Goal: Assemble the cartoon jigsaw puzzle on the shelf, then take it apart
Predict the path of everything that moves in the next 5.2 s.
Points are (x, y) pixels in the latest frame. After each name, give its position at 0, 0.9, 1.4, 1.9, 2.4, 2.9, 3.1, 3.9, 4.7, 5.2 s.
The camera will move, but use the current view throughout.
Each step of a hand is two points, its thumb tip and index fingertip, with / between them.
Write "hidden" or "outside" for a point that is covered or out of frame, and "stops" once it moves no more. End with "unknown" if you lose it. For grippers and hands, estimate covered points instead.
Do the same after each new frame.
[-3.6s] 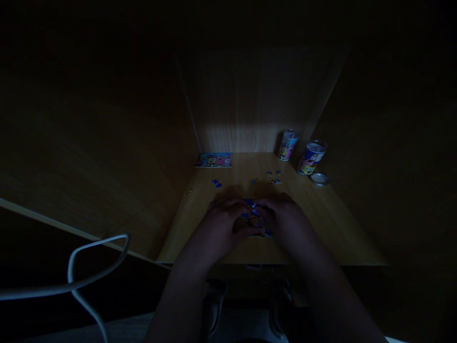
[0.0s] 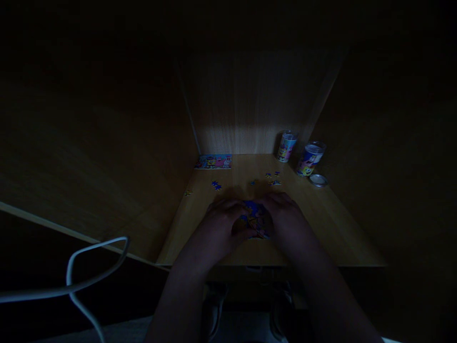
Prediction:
partly assembled cartoon jigsaw puzzle: (256, 220) (256, 220) (257, 218) (263, 211) (263, 211) (260, 211) stops
blue jigsaw piece: (214, 183) (214, 183) (214, 183) (214, 183) (232, 213) (234, 212) (234, 212) (232, 214) (233, 210) (242, 207)
left hand: (255, 233)/(256, 218) (227, 204)/(224, 185) (224, 204)/(226, 198) (223, 215)/(229, 211) (228, 212)/(229, 214) (233, 215)/(235, 213) (233, 215)/(234, 213) (227, 213)/(236, 213) (233, 214)/(233, 214) (237, 207)/(242, 207)
right hand: (264, 214)/(252, 206) (261, 215)/(251, 215) (263, 214)/(253, 214) (266, 208)/(260, 205) (269, 206)/(263, 204) (266, 208)/(261, 208) (265, 208)/(260, 207) (265, 207)/(258, 205) (263, 209)/(257, 208) (256, 212)/(251, 211)

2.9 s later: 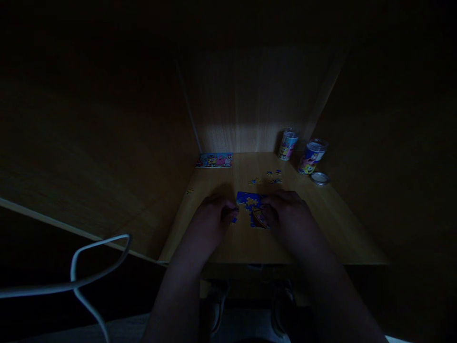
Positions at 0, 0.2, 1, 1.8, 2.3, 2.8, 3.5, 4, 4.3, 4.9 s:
blue jigsaw piece: (235, 211) (235, 210) (233, 212) (233, 208) (243, 205) (249, 208) stops
left hand: (234, 213)/(236, 211) (234, 213)/(235, 211) (228, 211)/(237, 211) (234, 213)/(234, 212) (238, 206)/(243, 205) (240, 208)/(251, 206) (240, 212)/(250, 217) (241, 213)/(249, 218) (240, 213)/(250, 219) (225, 211)/(238, 202)
right hand: (267, 207)/(262, 206) (266, 206)/(261, 206) (266, 205)/(259, 203) (264, 207)/(258, 207) (257, 211)/(252, 209) (257, 209)/(254, 209) (261, 212)/(252, 216) (260, 216)/(248, 210) (262, 216)/(250, 210) (264, 215)/(249, 203)

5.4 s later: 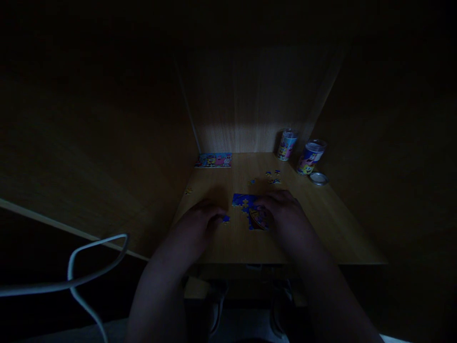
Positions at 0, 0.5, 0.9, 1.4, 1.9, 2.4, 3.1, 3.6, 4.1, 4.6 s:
blue jigsaw piece: (225, 218) (225, 220) (228, 215) (234, 208) (233, 207) hidden hidden hidden hidden hidden
blue jigsaw piece: (287, 194) (287, 194) (287, 194) (287, 194) (287, 194) (287, 196) (274, 200) (263, 203) (255, 208) (246, 207)
left hand: (220, 217)/(229, 217) (225, 224)/(228, 224) (227, 220)/(229, 218) (235, 212)/(242, 207) (230, 207)/(238, 203) (226, 215)/(245, 212) (227, 213)/(244, 209) (226, 216)/(247, 214) stops
right hand: (267, 211)/(254, 207) (263, 213)/(253, 213) (262, 213)/(252, 214) (262, 213)/(252, 213) (305, 198)/(294, 186) (292, 199)/(285, 200) (298, 203)/(292, 205) (269, 203)/(263, 202) (266, 210)/(256, 212) (254, 215)/(245, 215)

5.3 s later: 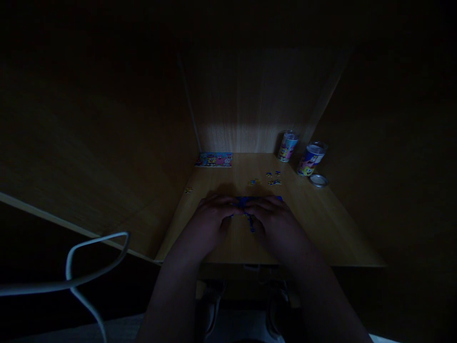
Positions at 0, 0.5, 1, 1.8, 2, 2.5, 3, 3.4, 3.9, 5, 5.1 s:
blue jigsaw piece: hidden hidden (230, 215) (230, 216) (230, 217) (213, 201) hidden hidden hidden hidden hidden
left hand: (227, 215)/(250, 213) (228, 215)/(249, 214) (218, 203)/(228, 202) (229, 219)/(234, 217) (229, 220)/(235, 218) (212, 206)/(217, 201) (225, 204)/(229, 187) (242, 213)/(253, 204) (241, 210)/(242, 215) stops
right hand: (255, 219)/(242, 215) (253, 219)/(239, 210) (253, 219)/(239, 210) (258, 212)/(250, 212) (258, 212)/(250, 211) (278, 204)/(269, 199) (303, 201)/(298, 200) (282, 201)/(277, 189) (273, 205)/(274, 184) (281, 199)/(281, 186) (287, 198)/(283, 192)

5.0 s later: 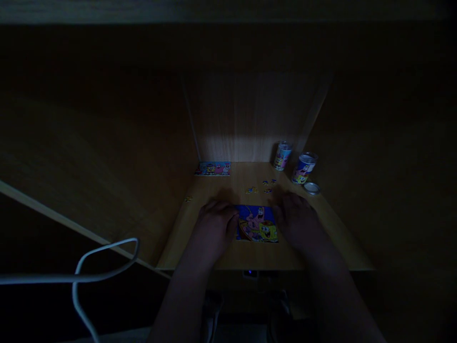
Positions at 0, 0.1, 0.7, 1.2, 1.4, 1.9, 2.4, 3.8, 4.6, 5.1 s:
blue and yellow patterned jigsaw piece: hidden hidden hidden (266, 207) (258, 208) (251, 209) (246, 211) (230, 216) stops
left hand: (235, 217)/(239, 221) (236, 217)/(240, 219) (229, 217)/(239, 216) (236, 215)/(243, 206) (245, 222)/(243, 206) (251, 222)/(250, 212) (244, 217)/(246, 212) (226, 221)/(231, 220) (233, 222)/(230, 221) (231, 220)/(230, 222)
right hand: (277, 206)/(276, 194) (282, 205)/(279, 199) (291, 206)/(293, 211) (266, 209)/(264, 207) (256, 212)/(258, 214) (252, 213)/(252, 216) (250, 213)/(249, 219) (255, 221)/(252, 224) stops

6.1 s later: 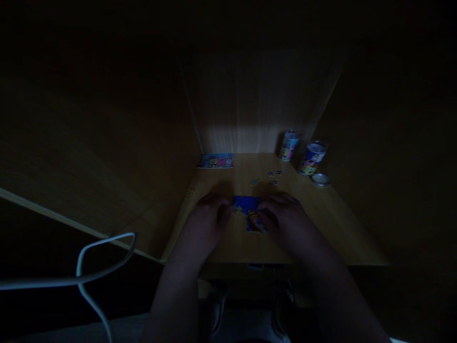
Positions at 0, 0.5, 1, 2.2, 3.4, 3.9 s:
yellowish jigsaw piece: hidden hidden hidden (258, 180) hidden (267, 211)
left hand: (230, 208)/(232, 210) (203, 207)/(210, 202) (218, 205)/(221, 205) (224, 215)/(244, 210) (247, 237)/(246, 204) (236, 226)/(236, 209)
right hand: (261, 213)/(258, 216) (266, 211)/(260, 213) (269, 209)/(266, 210) (264, 182)/(262, 182) (246, 217)/(239, 216) (269, 208)/(268, 211)

